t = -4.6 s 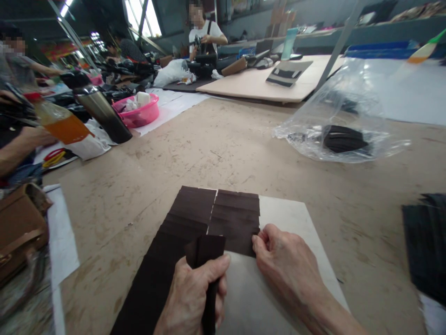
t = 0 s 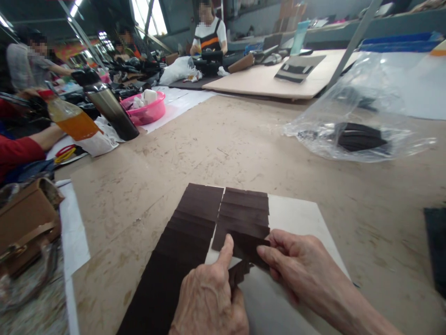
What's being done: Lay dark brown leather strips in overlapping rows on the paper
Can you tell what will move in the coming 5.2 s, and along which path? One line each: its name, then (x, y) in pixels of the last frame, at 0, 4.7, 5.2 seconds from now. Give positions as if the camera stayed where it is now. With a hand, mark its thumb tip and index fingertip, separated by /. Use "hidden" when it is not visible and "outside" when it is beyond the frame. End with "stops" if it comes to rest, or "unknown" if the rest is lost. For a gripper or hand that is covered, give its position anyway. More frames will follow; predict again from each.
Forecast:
bunch of dark brown leather strips: (237, 277) (209, 303) hidden
dark brown leather strip: hidden (266, 311) (257, 276)
left hand: (228, 289)/(227, 235) (242, 281)/outside unknown

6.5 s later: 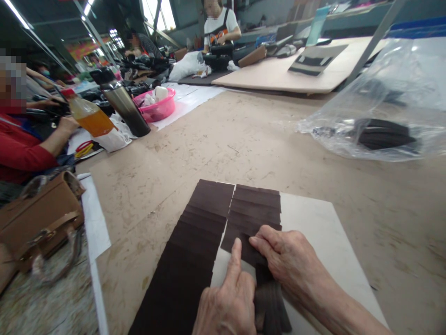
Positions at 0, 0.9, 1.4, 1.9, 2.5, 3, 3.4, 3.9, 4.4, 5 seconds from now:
bunch of dark brown leather strips: (269, 303) (262, 296) (260, 295) (260, 294) (252, 287) (179, 284) (180, 292) (186, 298) (200, 314) (251, 311)
dark brown leather strip: (247, 246) (249, 246) (252, 253) (253, 251) (251, 250) (255, 258) (255, 258) (255, 258) hidden hidden
dark brown leather strip: hidden hidden hidden hidden outside (229, 321) (237, 305) (244, 287) (249, 260) (247, 256)
left hand: (239, 288)/(246, 299) (245, 294)/(245, 307) (243, 311)/(253, 313) (244, 311)/(256, 315) (248, 287)/(259, 292) (216, 283)/outside (216, 276)/(221, 313) (219, 273)/(225, 317) (217, 290)/(218, 268) (239, 295)/(237, 256)
right hand: (256, 237)/(264, 253) (257, 237)/(264, 252) (281, 247)/(281, 263) (280, 243)/(277, 257) (281, 247)/(281, 240) (329, 244)/(312, 234) (273, 283)/(256, 247) (258, 300)/(266, 323) (268, 263)/(270, 276) (268, 263)/(270, 278)

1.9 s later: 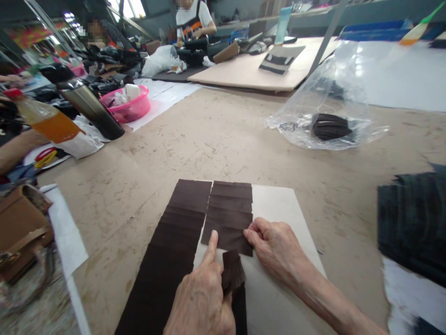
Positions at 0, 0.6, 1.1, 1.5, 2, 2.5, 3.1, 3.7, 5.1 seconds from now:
bunch of dark brown leather strips: (233, 274) (226, 269) (155, 278) (158, 286) (164, 289) (179, 300) (226, 289) (236, 290) (230, 295)
dark brown leather strip: hidden (235, 304) (203, 296) (213, 282) (219, 266) (226, 245) (225, 243) (228, 243) (230, 244)
left hand: (220, 290)/(229, 292) (221, 270)/(233, 272) (190, 271)/(171, 324) (190, 265)/(196, 295) (193, 263)/(200, 298) (193, 277)/(195, 259) (215, 279)/(215, 245) (221, 290)/(220, 245) (229, 282)/(222, 253)
right hand: (251, 229)/(249, 240) (251, 231)/(252, 225) (282, 223)/(273, 217) (240, 262)/(227, 235) (227, 278)/(235, 296) (238, 247)/(241, 258) (239, 247)/(241, 259) (250, 243)/(259, 258) (269, 247)/(263, 245)

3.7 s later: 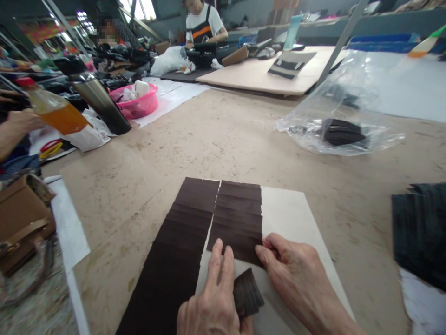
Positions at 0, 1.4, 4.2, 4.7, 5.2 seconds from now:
bunch of dark brown leather strips: (246, 295) (242, 300) hidden hidden (224, 291)
left hand: (230, 295)/(228, 247) (242, 287)/(232, 255) unknown
right hand: (261, 246)/(271, 263) (283, 251)/(276, 249) unknown

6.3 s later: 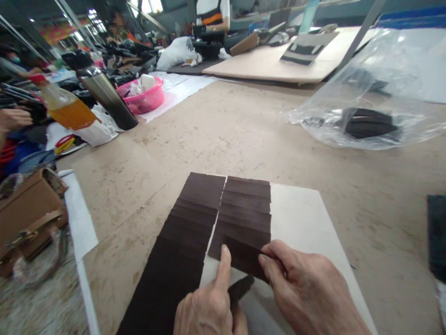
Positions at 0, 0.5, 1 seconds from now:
right hand: (266, 256)/(263, 267) (269, 252)/(272, 265) (269, 249)/(272, 262)

